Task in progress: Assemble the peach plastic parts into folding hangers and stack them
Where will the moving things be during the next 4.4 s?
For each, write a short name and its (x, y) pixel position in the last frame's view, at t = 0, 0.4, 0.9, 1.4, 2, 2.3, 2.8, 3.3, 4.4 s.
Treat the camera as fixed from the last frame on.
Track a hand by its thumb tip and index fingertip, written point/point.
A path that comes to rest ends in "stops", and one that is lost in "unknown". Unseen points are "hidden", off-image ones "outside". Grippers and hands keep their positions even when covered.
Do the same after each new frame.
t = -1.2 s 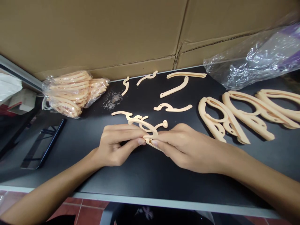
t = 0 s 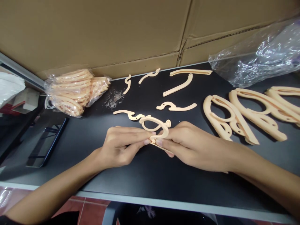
peach folding hanger: (154, 139) (149, 139) (144, 143) (133, 144) (132, 148) (129, 147) (121, 148) stops
peach plastic hanger hook: (156, 128) (156, 128) (156, 128) (156, 128) (156, 128) (156, 128) (151, 119) (160, 106) (159, 106)
peach S-shaped plastic clip: (128, 113) (128, 113) (128, 113) (128, 113) (128, 113) (128, 113) (125, 114) (123, 109) (111, 114)
left hand: (147, 140)/(157, 142) (146, 140)/(158, 138) (149, 142)/(156, 140) (145, 138)/(149, 139) (146, 137)/(146, 141) (142, 134)/(143, 139) (129, 118)/(132, 115) (128, 111)/(128, 105) (109, 150)/(114, 145)
right hand: (158, 142)/(172, 156) (156, 143)/(172, 158) (155, 143)/(167, 157) (158, 150)/(154, 147) (159, 149)/(164, 152) (160, 132)/(155, 133) (157, 119)/(159, 121) (174, 103)/(170, 100) (207, 123)/(198, 108)

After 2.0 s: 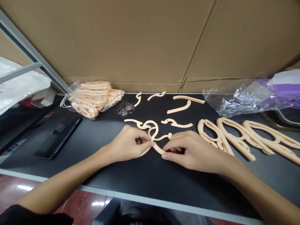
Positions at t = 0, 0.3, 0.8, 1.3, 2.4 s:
peach folding hanger: (153, 142) (149, 143) (142, 143) stops
peach plastic hanger hook: (158, 139) (158, 139) (156, 130) (164, 120) (164, 120)
peach S-shaped plastic clip: (137, 122) (137, 122) (134, 122) (133, 118) (127, 120)
left hand: (153, 143)/(152, 146) (149, 141)/(148, 145) (139, 126)/(141, 124) (138, 120)/(138, 115) (120, 150)/(123, 147)
right hand: (163, 154)/(166, 158) (164, 141)/(159, 141) (162, 130)/(162, 132) (177, 119)/(174, 117) (201, 139)/(195, 127)

